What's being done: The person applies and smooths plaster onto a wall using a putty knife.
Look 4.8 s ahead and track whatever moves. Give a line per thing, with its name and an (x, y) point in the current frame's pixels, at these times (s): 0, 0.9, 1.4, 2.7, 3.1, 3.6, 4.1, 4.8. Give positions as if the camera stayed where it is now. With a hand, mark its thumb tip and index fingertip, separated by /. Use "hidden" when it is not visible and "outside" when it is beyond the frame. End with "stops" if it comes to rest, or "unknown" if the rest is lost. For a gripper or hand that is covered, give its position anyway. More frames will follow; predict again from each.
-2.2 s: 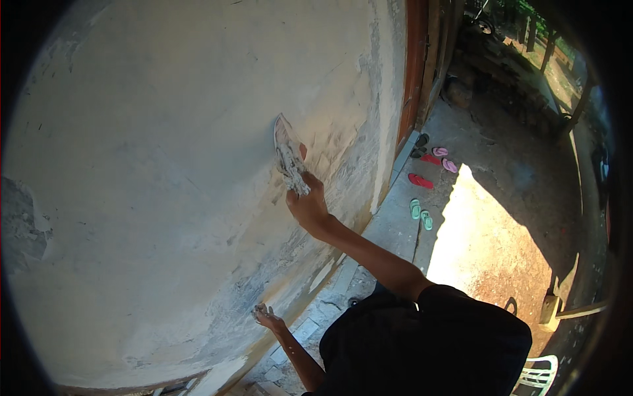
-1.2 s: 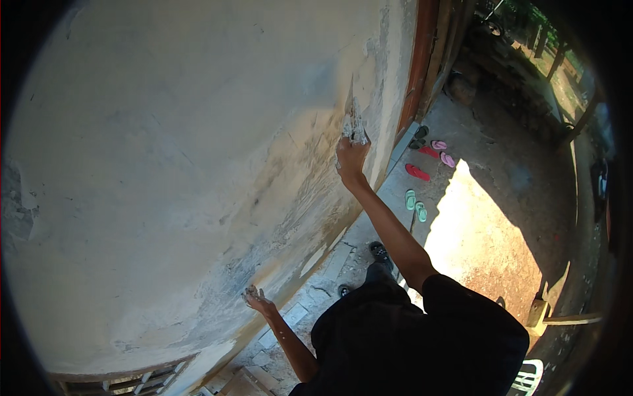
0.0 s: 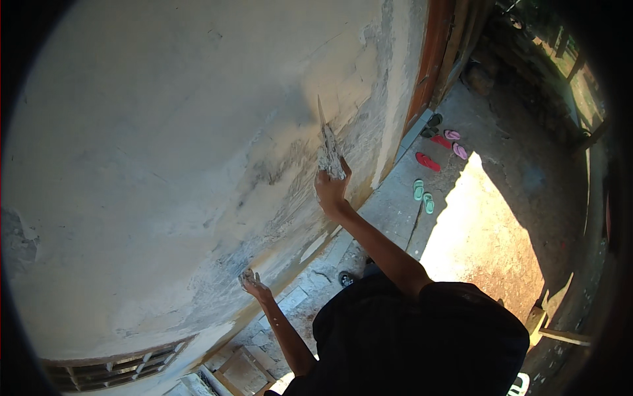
plaster-covered putty knife: (327, 141) (255, 225) (314, 144) (365, 76) (273, 214) (300, 159) (309, 207) (308, 189)
right hand: (319, 175)/(318, 168) (262, 250)/(252, 232) (302, 171)/(312, 161) (358, 102)/(360, 93) (295, 232)/(280, 215) (289, 188)/(297, 171) (305, 228)/(310, 212) (294, 212)/(301, 197)

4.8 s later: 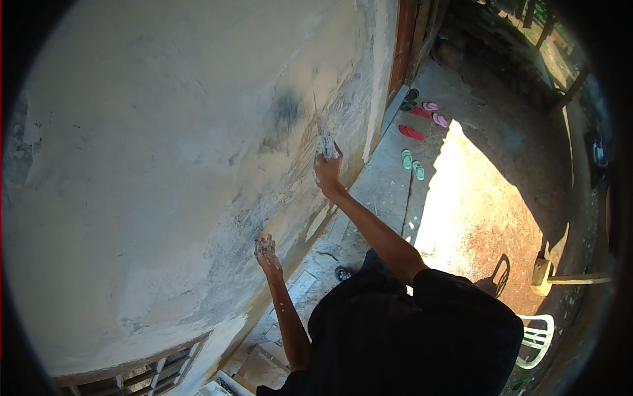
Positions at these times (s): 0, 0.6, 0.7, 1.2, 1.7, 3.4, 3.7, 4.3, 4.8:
plaster-covered putty knife: (322, 134) (281, 169) (297, 187) (309, 123) (328, 105) (306, 123) (300, 173) (282, 173) (382, 48)
right hand: (311, 156)/(315, 143) (296, 198)/(295, 183) (313, 201)/(306, 187) (318, 133)/(316, 127) (329, 128)/(330, 125) (317, 143)/(318, 131) (311, 188)/(306, 170) (293, 199)/(295, 189) (371, 65)/(376, 72)

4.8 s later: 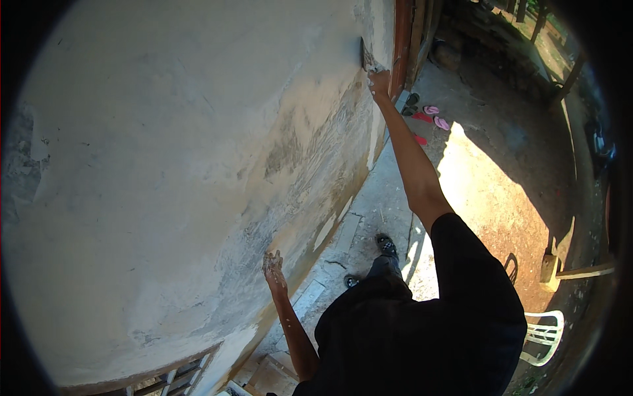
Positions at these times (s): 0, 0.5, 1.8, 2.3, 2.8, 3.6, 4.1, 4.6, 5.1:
plaster-covered putty knife: (368, 58) (324, 169) (336, 127) (314, 179) (295, 164) (267, 227) (279, 160) (349, 105) (292, 219)
right hand: (359, 77)/(364, 83) (326, 183)/(324, 174) (331, 148)/(334, 151) (316, 195)/(319, 186) (296, 190)/(299, 183) (283, 243)/(283, 228) (283, 194)/(286, 182) (344, 128)/(349, 136) (300, 233)/(302, 221)

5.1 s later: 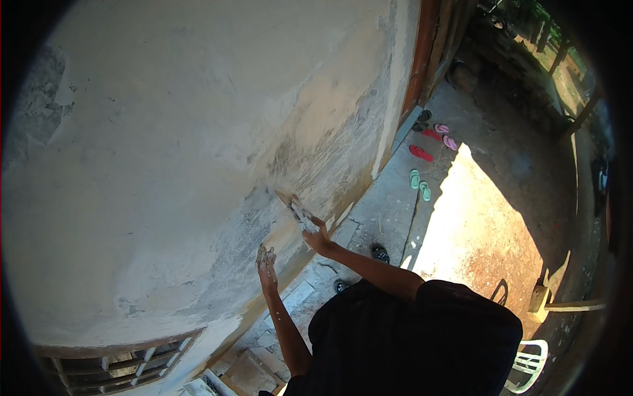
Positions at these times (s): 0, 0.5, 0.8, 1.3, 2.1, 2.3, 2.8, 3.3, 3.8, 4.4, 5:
plaster-covered putty knife: (297, 210) (299, 179) (355, 117) (320, 178) (375, 105) (344, 114) (363, 130) (267, 220) (356, 91) (345, 132) (365, 123)
right hand: (303, 225)/(306, 213) (304, 200)/(313, 189) (342, 141)/(346, 146) (320, 197)/(319, 191) (365, 123)/(368, 126) (336, 136)/(337, 133) (359, 148)/(364, 153) (283, 242)/(279, 227) (351, 111)/(354, 118) (346, 159)/(353, 157) (354, 145)/(358, 148)

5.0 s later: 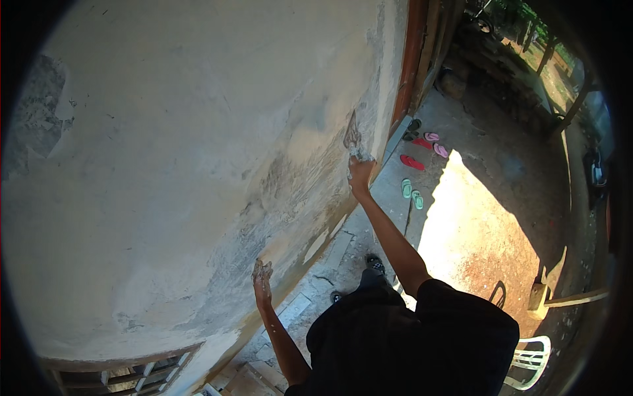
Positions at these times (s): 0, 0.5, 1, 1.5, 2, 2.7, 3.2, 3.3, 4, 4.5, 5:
plaster-covered putty knife: (353, 138) (314, 173) (337, 116) (348, 115) (314, 183) (322, 130) (328, 148) (292, 172) (325, 146) (328, 166) (333, 179)
right hand: (343, 159)/(347, 162) (325, 182)/(331, 175) (335, 137)/(337, 137) (347, 139)/(352, 141) (319, 194)/(324, 188) (322, 151)/(323, 151) (319, 177)/(326, 172) (288, 197)/(298, 186) (321, 168)/(324, 171) (323, 189)/(324, 190) (332, 194)/(340, 189)

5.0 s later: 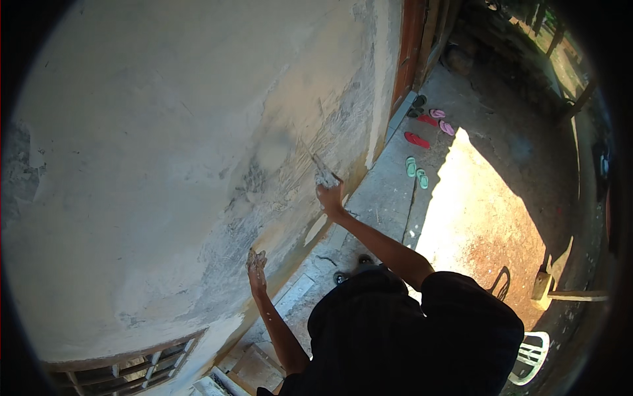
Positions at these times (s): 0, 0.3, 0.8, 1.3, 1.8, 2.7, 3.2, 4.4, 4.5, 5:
plaster-covered putty knife: (321, 167) (352, 82) (269, 192) (270, 163) (314, 135) (311, 104) (317, 145) (257, 226) (263, 229) (268, 190)
left hand: (254, 258)/(252, 250) (255, 260)/(253, 252) (255, 256)/(252, 249) (255, 261)/(252, 255) (252, 271)/(250, 261) (248, 275)/(249, 264) stops
right hand: (321, 183)/(329, 178) (347, 101)/(354, 107) (275, 217)/(273, 201) (265, 195)/(269, 182) (311, 157)/(315, 163) (310, 125)/(312, 124) (315, 168)/(319, 171) (267, 240)/(272, 231) (275, 239)/(280, 230) (270, 216)/(277, 213)

